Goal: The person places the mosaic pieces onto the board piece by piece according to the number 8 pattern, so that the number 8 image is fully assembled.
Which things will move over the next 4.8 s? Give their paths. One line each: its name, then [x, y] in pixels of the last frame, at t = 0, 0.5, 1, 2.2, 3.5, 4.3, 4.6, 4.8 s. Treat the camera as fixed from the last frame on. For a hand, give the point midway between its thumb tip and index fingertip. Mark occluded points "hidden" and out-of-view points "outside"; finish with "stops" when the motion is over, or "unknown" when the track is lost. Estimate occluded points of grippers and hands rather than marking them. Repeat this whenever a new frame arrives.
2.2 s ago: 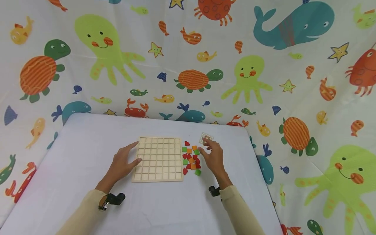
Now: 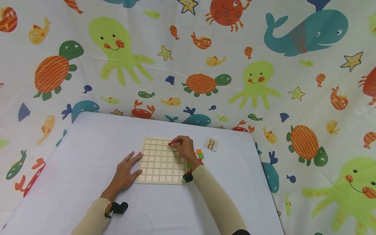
red quarter-circle tile: [170, 144] [159, 147] stops
orange square tile: [199, 151] [199, 151] [199, 151] hidden [194, 148] [170, 147] [167, 148] [166, 148]
right hand: [168, 144] [156, 146] [155, 147] [191, 148] [191, 147] [167, 147] [163, 147] [163, 147]

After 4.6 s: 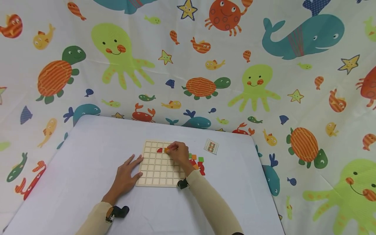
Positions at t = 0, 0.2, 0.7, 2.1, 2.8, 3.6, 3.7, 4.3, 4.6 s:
red quarter-circle tile: hidden hidden hidden [194, 161] [194, 162] [178, 151] [176, 150] [170, 150] [170, 151]
right hand: [164, 150] [163, 150] [162, 150] [191, 161] [191, 163] [174, 152] [172, 151] [165, 151] [167, 150]

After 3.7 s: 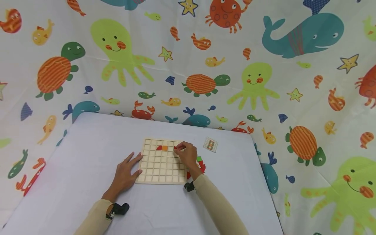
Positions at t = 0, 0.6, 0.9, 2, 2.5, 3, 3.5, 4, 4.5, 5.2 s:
green square tile: [199, 159] [199, 159] [199, 159] [199, 159] [199, 159] [199, 159] [199, 158] [198, 157] [184, 153] [161, 154]
right hand: [172, 149] [164, 149] [167, 148] [174, 147] [190, 148] [196, 154] [195, 158] [195, 156] [182, 152] [159, 153]

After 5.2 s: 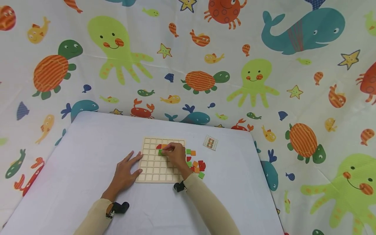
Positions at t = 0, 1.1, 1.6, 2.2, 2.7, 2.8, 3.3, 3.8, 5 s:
green square tile: [189, 151] [189, 151] [189, 151] [189, 151] [189, 150] [189, 149] [181, 146] [173, 148] [170, 152]
right hand: [159, 151] [158, 152] [177, 149] [185, 150] [186, 149] [186, 147] [179, 145] [170, 147] [168, 152]

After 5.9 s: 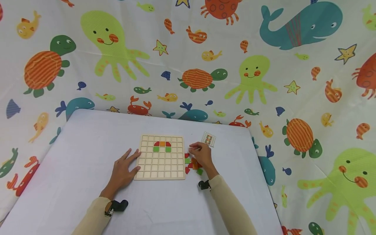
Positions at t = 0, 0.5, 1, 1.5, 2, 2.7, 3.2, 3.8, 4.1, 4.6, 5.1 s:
red quarter-circle tile: [187, 155] [187, 155] [187, 156] [181, 151] [167, 153] [156, 155] stops
right hand: [186, 148] [183, 154] [184, 156] [179, 151] [164, 153] [154, 155] [153, 154] [155, 153] [165, 151] [184, 147] [188, 149]

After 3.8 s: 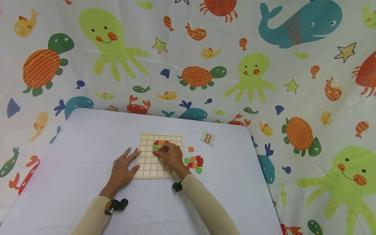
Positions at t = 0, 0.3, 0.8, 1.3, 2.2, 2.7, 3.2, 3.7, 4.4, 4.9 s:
orange square tile: [191, 149] [191, 149] [191, 149] [191, 149] [183, 148] [170, 151] [162, 153] stops
right hand: [155, 152] [164, 150] [183, 146] [187, 148] [181, 147] [166, 149] [159, 152] [158, 152] [170, 150] [187, 151]

